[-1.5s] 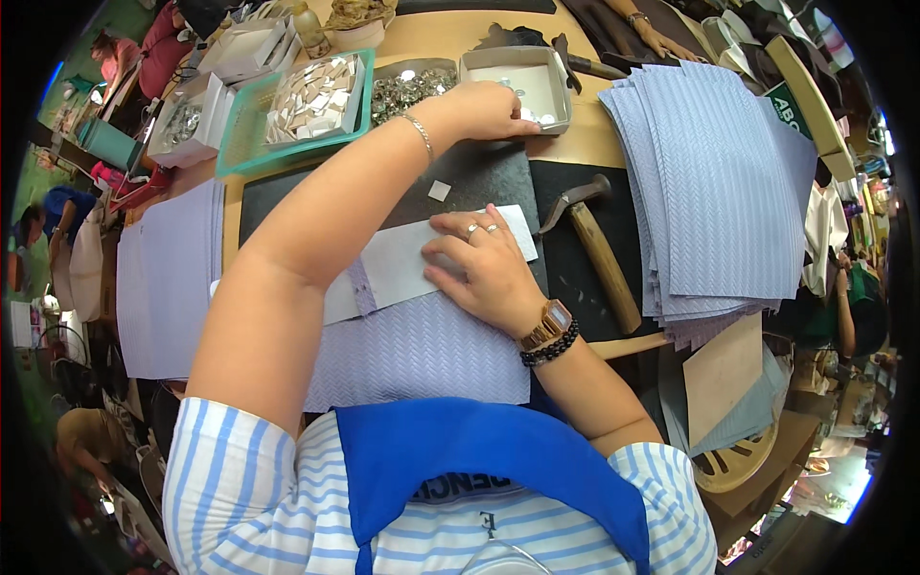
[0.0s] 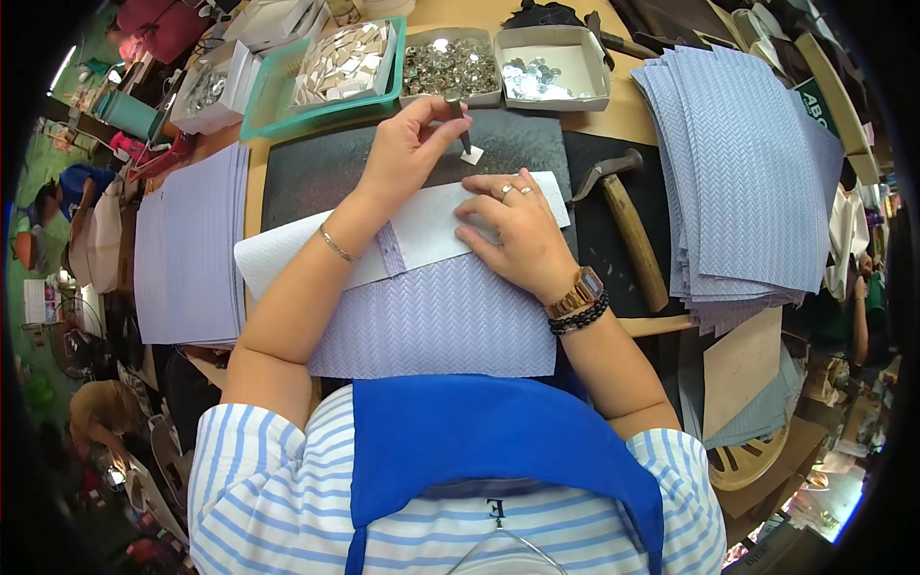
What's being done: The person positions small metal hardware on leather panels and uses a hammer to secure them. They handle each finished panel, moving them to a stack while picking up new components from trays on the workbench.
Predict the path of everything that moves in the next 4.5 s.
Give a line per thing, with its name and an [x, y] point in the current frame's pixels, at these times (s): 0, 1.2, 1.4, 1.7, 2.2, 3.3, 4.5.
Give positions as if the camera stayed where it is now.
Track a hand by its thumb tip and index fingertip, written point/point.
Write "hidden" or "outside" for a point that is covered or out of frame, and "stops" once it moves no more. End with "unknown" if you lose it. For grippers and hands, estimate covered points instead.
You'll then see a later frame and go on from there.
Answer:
wooden-handled hammer: [625, 216] [645, 176] [664, 94] [611, 148] [629, 208] stops
dark metal punch: [461, 125] [479, 127] [479, 128] [472, 126] [491, 78] [515, 94] [515, 94]
lavender woven leather panel: [428, 287] [428, 287] [428, 287] [428, 287] [428, 287] [405, 294] [412, 285]
small white square backing: [471, 155] [471, 155] [471, 155] [471, 155] [472, 155] [397, 242] [403, 259]
left hand: [462, 123]/[461, 110] [477, 139]/[481, 122] [477, 140]/[482, 122] [477, 136]/[474, 126] [479, 83]/[482, 77] [394, 252]/[387, 206] [394, 248]/[394, 243]
right hand: [465, 232]/[469, 216] [636, 200]/[646, 179] [612, 145]/[615, 111] [597, 182]/[603, 161] [478, 156]/[484, 148] [410, 238]/[411, 228] [459, 92]/[456, 84]

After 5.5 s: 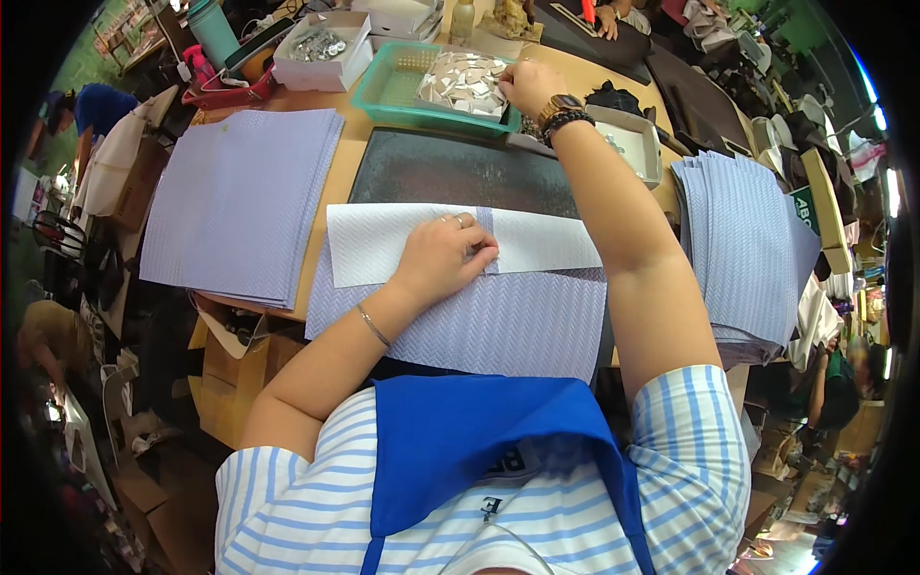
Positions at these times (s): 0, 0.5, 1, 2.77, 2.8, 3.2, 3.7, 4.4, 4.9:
wooden-handled hammer: [655, 265] [655, 265] [655, 265] [655, 265] [655, 265] [662, 258] [551, 273] [536, 260] [570, 266]
left hand: [492, 253]/[484, 250] [487, 262]/[483, 244] [485, 255]/[480, 254] [482, 257]/[484, 237] [483, 255]/[485, 238] [485, 254]/[482, 248] [480, 258]/[475, 250] [490, 269]/[482, 210] [457, 273]/[468, 201]
right hand: [502, 82]/[500, 80] [521, 105]/[522, 99] [518, 58]/[514, 57] [516, 261]/[507, 249] [529, 255]/[521, 241] [654, 270]/[671, 254] [555, 312]/[563, 258] [557, 297]/[540, 246] [583, 304]/[587, 253]

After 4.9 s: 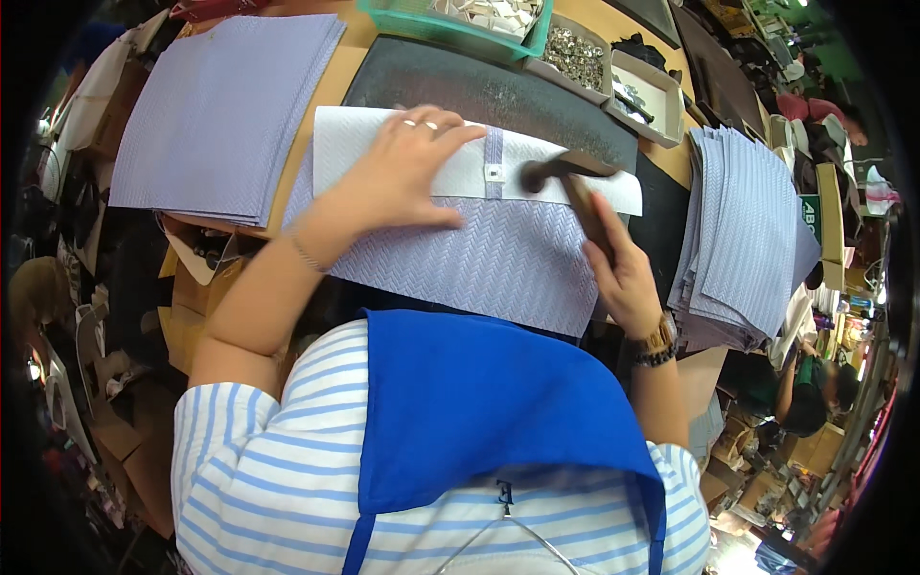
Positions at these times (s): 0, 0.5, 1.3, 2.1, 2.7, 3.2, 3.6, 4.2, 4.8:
wooden-handled hammer: [582, 204] [640, 230] [667, 263] stops
lavender woven leather panel: [463, 220] [447, 200] [212, 112] stops
lavender woven leather panel: [755, 230] [755, 230] [765, 238] [570, 208] [486, 196] [480, 195] [480, 195] [474, 191] [484, 185]
metal snap fastener: hidden hidden hidden hidden [583, 59] [500, 131] [496, 152] [507, 91] hidden
left hand: [453, 195]/[479, 115] [384, 70]/[388, 85] [182, 107]/[147, 87] [399, 133]/[430, 149] [348, 135]/[342, 96] [494, 136]/[492, 129] [487, 145]/[487, 145] [495, 87]/[492, 73] [502, 94]/[505, 66]
right hand: [589, 249]/[600, 194] [608, 263]/[615, 241] [729, 243]/[754, 225] [622, 84]/[625, 75] [580, 61]/[582, 53] [504, 137]/[503, 119] [506, 158]/[501, 137] [516, 101]/[519, 92] [516, 97]/[522, 86]

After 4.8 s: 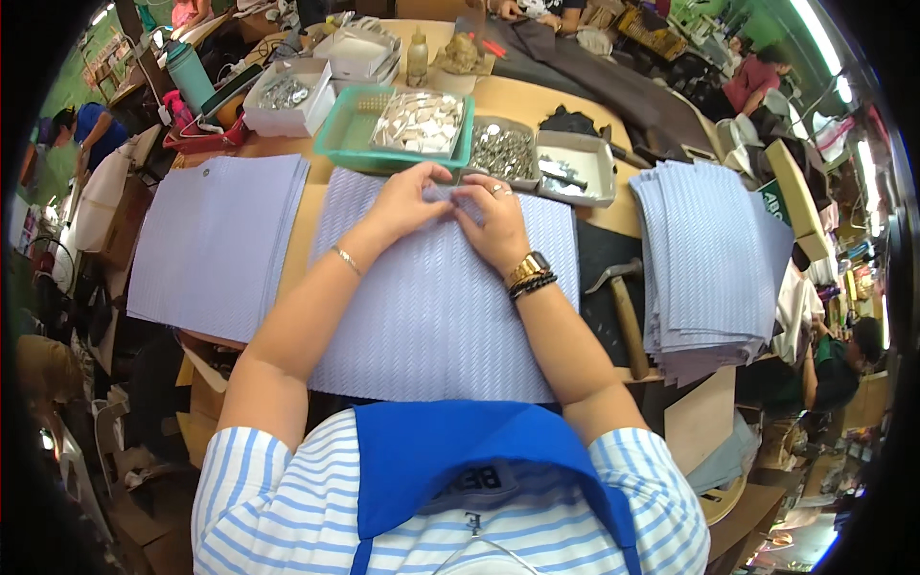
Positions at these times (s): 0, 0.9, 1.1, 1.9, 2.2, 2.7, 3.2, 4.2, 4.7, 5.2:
lavender woven leather panel: [443, 290] [434, 317] [434, 317] [430, 315] [425, 316] [427, 318] [429, 317] [436, 321] stops
small white square backing: hidden hidden hidden hidden hidden hidden [445, 106] [446, 280] stops
left hand: [444, 206]/[443, 180] [449, 286]/[442, 279] [450, 286]/[443, 280] [451, 284]/[444, 279] [448, 283]/[441, 279] [449, 284]/[442, 278] [452, 283]/[444, 277] [436, 279]/[439, 249] [435, 280]/[437, 249] [437, 278]/[435, 266]
right hand: [455, 207]/[457, 196] [451, 153]/[453, 147] [442, 125]/[445, 121] [437, 110]/[441, 108] [440, 112]/[440, 108] [448, 116]/[447, 112] [442, 117]/[444, 114] [454, 278]/[459, 267] stops

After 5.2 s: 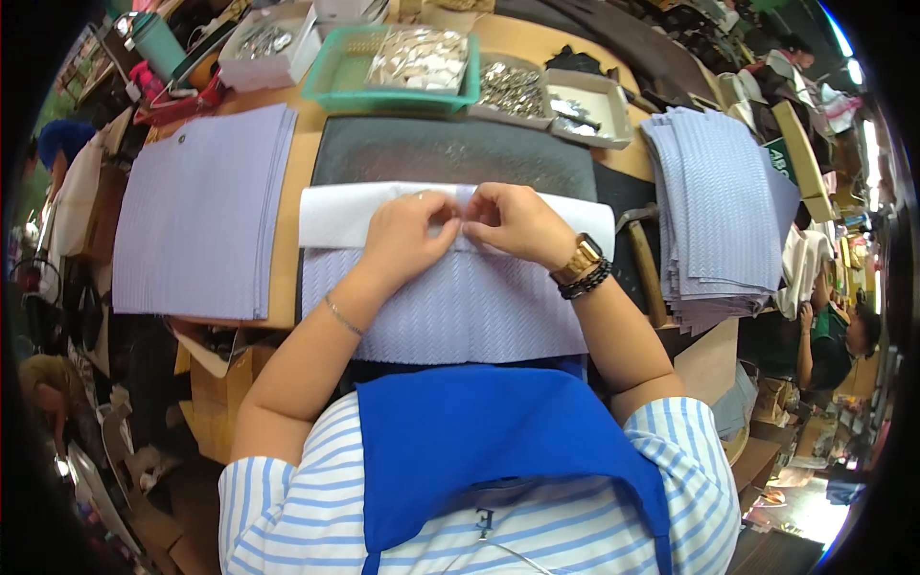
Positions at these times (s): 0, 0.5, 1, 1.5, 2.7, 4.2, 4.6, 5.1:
small metal washer: hidden hidden [583, 112] hidden hidden [475, 228] stops
left hand: [458, 223]/[455, 209] [466, 226]/[463, 223] [465, 229]/[463, 224] [462, 232]/[462, 227] [466, 228]/[465, 212] [469, 225]/[463, 216] [458, 216]/[461, 194] [462, 232]/[470, 202]
right hand: [475, 218]/[482, 207] [575, 130]/[585, 127] [583, 113]/[588, 110] [616, 33]/[646, 34] [459, 222]/[466, 211] [479, 241]/[483, 229] [479, 237]/[480, 224] [480, 237]/[481, 222]

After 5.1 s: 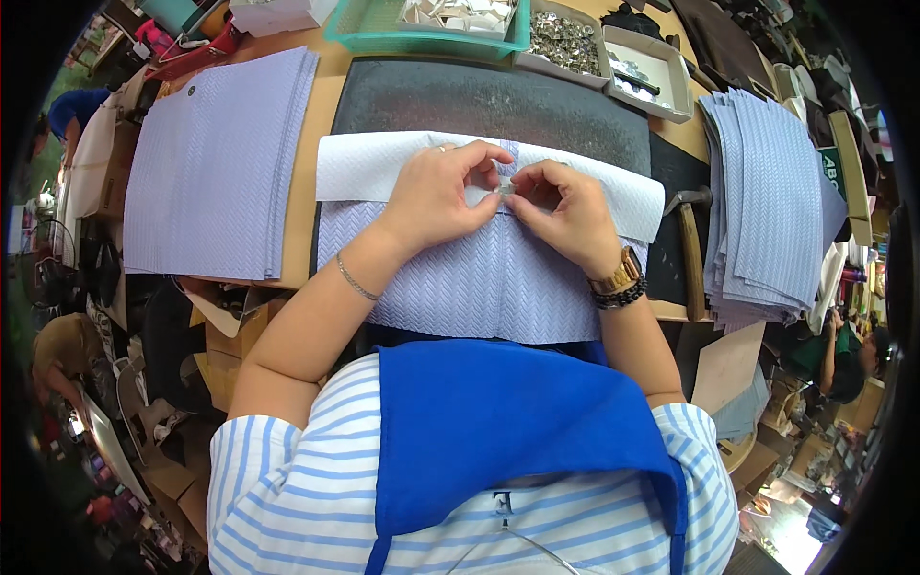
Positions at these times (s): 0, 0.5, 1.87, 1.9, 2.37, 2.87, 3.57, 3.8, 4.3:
wooden-handled hammer: [691, 249] [691, 249] [690, 240] [691, 241] [690, 241] [706, 238] [589, 236] [578, 229] [568, 226]
left hand: [496, 195]/[507, 161] [489, 197]/[505, 148] [507, 199]/[507, 182] [507, 199]/[507, 183] [509, 198]/[515, 183] [510, 183]/[508, 175] [503, 187]/[497, 180] [498, 188]/[490, 180] [497, 191]/[490, 180]
right hand: [515, 201]/[517, 184] [509, 198]/[512, 174] [684, 254]/[701, 245] [684, 254]/[701, 245] [683, 255]/[701, 246] [699, 251]/[699, 244] [584, 275]/[602, 214] [580, 270]/[597, 209] [583, 267]/[591, 200]

